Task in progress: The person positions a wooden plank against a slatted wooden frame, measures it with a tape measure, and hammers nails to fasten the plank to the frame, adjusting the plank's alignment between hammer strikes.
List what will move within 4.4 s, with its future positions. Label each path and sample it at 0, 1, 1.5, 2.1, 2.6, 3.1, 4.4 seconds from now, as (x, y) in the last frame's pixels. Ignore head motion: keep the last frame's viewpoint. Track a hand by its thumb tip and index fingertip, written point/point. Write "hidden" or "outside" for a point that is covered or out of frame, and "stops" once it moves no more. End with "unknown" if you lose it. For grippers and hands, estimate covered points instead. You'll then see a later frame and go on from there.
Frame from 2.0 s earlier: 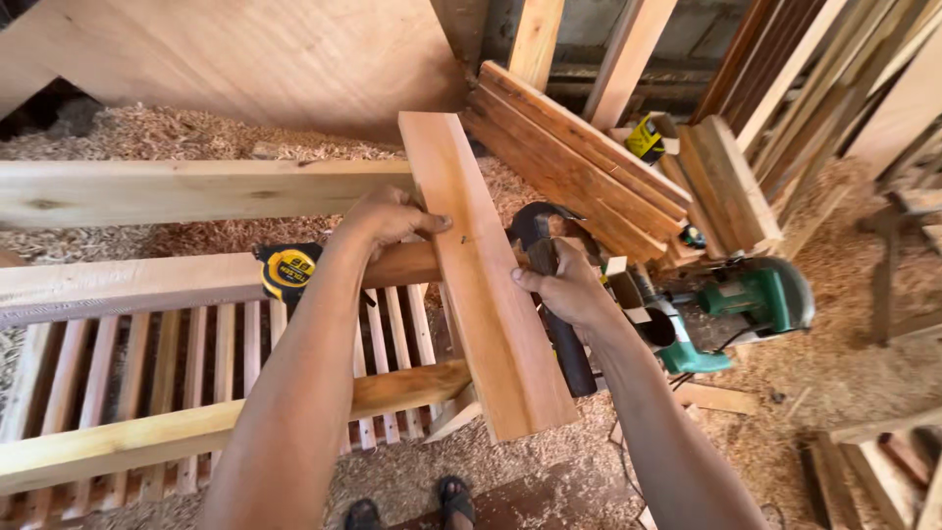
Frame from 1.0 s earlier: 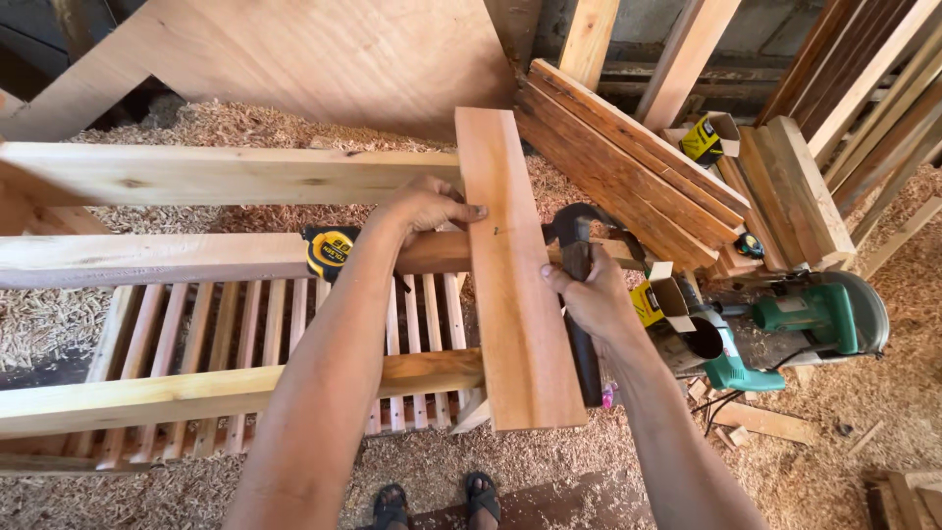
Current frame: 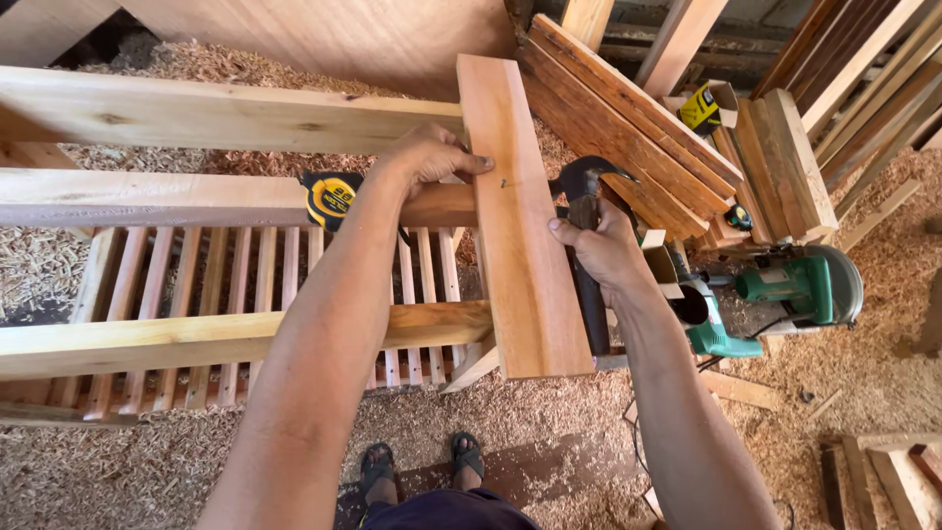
short reddish wooden plank: (520, 215) (523, 218) (524, 219) (525, 216) (524, 219) (522, 217) (492, 226)
right hand: (550, 225)/(569, 220) (550, 224)/(565, 220) (554, 223)/(575, 223) (552, 224)/(567, 216) (552, 223)/(570, 220) (550, 224)/(569, 222) (576, 230)/(572, 234)

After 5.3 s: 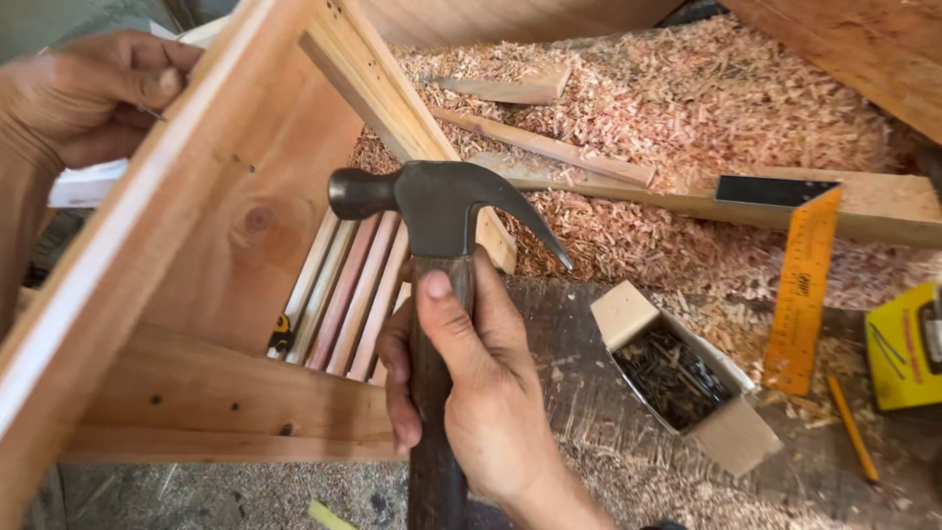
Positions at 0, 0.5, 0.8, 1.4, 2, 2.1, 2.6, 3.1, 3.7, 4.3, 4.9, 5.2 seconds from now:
short reddish wooden plank: (155, 221) (176, 220) (258, 242) (284, 197) (289, 202) (272, 196) (77, 182) (142, 172) (135, 150) outside (12, 154) (11, 178)
claw hammer: (440, 302) (447, 300) (285, 229) outside outside outside outside outside outside outside outside outside
small metal nail: (155, 115) (155, 115) (155, 115) hidden hidden hidden hidden hidden hidden outside hidden hidden
left hand: (172, 86)/(233, 87) (186, 97)/(245, 95) (234, 106)/(281, 101) (214, 103)/outside (229, 96)/outside (216, 93)/outside (60, 358)/(70, 253) (147, 367)/(179, 302) (100, 358)/(120, 340) outside outside/(19, 221) outside/(5, 123)
right hand: (439, 272)/(410, 280) (448, 260)/(411, 274) (291, 115)/(263, 197) outside outside outside outside outside outside unknown

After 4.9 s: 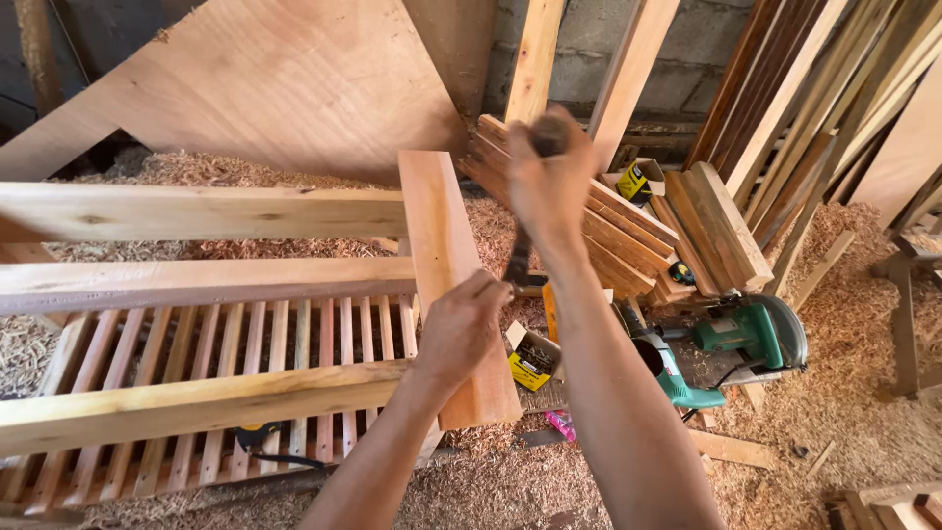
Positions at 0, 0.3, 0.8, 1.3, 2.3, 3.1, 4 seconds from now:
short reddish wooden plank: (450, 272) (457, 281) (465, 291) (461, 293) (460, 283) stops
claw hammer: (527, 224) (562, 267) (590, 240) (501, 265) stops
left hand: (494, 295)/(506, 292) (460, 275)/(471, 264) (447, 268)/(457, 265) (440, 256)/(444, 256) (399, 218)/(398, 222) (398, 217)/(399, 224) (401, 221)/(400, 229)
right hand: (519, 136)/(528, 155) (558, 188)/(571, 226) (546, 236)/(555, 231) (459, 272)/(470, 276) (466, 274)/(483, 272) stops

